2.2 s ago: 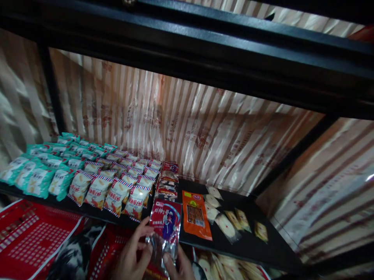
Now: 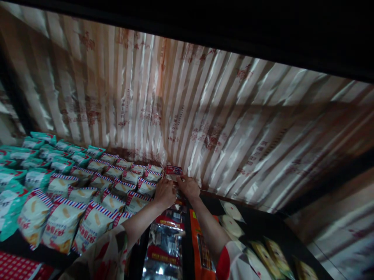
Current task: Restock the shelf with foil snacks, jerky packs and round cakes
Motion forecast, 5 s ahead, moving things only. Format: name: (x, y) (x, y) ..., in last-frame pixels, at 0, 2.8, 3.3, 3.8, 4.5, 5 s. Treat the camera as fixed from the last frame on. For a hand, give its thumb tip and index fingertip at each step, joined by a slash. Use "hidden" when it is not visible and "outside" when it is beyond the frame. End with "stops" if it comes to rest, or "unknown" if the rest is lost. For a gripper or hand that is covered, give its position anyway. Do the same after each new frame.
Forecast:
red and silver foil snack packet: hidden outside outside outside (191, 215) (176, 181)
left hand: (174, 188)/(175, 186) outside outside outside (188, 257)/(183, 226) (172, 195)/(173, 184)
right hand: (179, 177)/(180, 179) outside outside outside (207, 234)/(210, 212) (187, 182)/(185, 179)

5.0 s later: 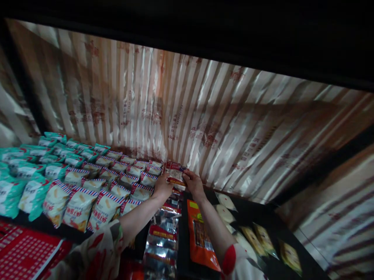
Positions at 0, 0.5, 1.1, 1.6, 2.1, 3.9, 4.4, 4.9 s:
right hand: (184, 174)/(183, 172) (181, 173)/(179, 171) (179, 173)/(177, 171) (177, 173)/(175, 170) (176, 173)/(176, 168) outside unknown

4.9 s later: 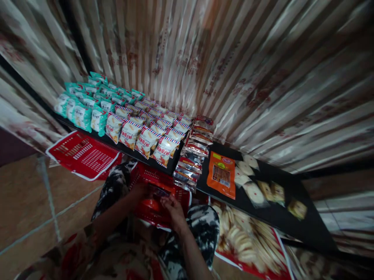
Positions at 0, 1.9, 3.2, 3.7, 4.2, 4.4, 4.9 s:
red and silver foil snack packet: (158, 192) (213, 135) (204, 128) (205, 124) stops
left hand: (155, 191)/(153, 192) (205, 145)/(206, 136) unknown
right hand: (163, 201)/(165, 198) (222, 129)/(228, 124) (204, 129)/(204, 127) (200, 130)/(202, 126) (204, 129)/(202, 127) (204, 129)/(203, 127) (210, 129)/(205, 128)

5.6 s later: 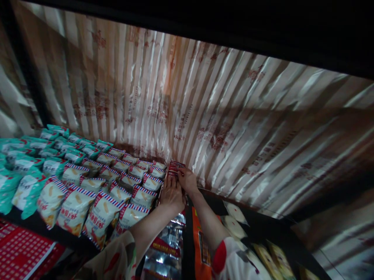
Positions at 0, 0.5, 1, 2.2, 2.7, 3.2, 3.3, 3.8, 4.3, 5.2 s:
orange jerky pack: (201, 247) (201, 247) (201, 247) (201, 247) (201, 247) (201, 247) (201, 247) (201, 247) (221, 264) (222, 264)
left hand: (184, 195)/(178, 181) (185, 199)/(181, 186) (185, 200)/(180, 187) (183, 204)/(178, 190) (183, 204)/(178, 191) (184, 201)/(179, 190) (185, 201)/(181, 188) (186, 200)/(180, 186) (186, 200)/(181, 187) (183, 196)/(178, 183)

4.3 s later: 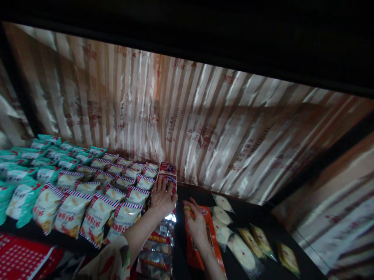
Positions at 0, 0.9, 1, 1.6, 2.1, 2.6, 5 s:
red and silver foil snack packet: (167, 175) (167, 175) (167, 175) (164, 185) stops
orange jerky pack: (203, 240) (203, 239) (204, 240) (202, 240) (199, 240) (196, 245) (202, 217)
left hand: (176, 194)/(171, 183) (174, 191)/(169, 180) (174, 191)/(169, 180) outside outside outside (200, 225)/(198, 217)
right hand: (187, 207)/(183, 202) (186, 218)/(183, 213) (186, 219)/(182, 214) (193, 258)/(189, 247) outside/(201, 268) outside/(210, 269) (213, 227)/(211, 225)

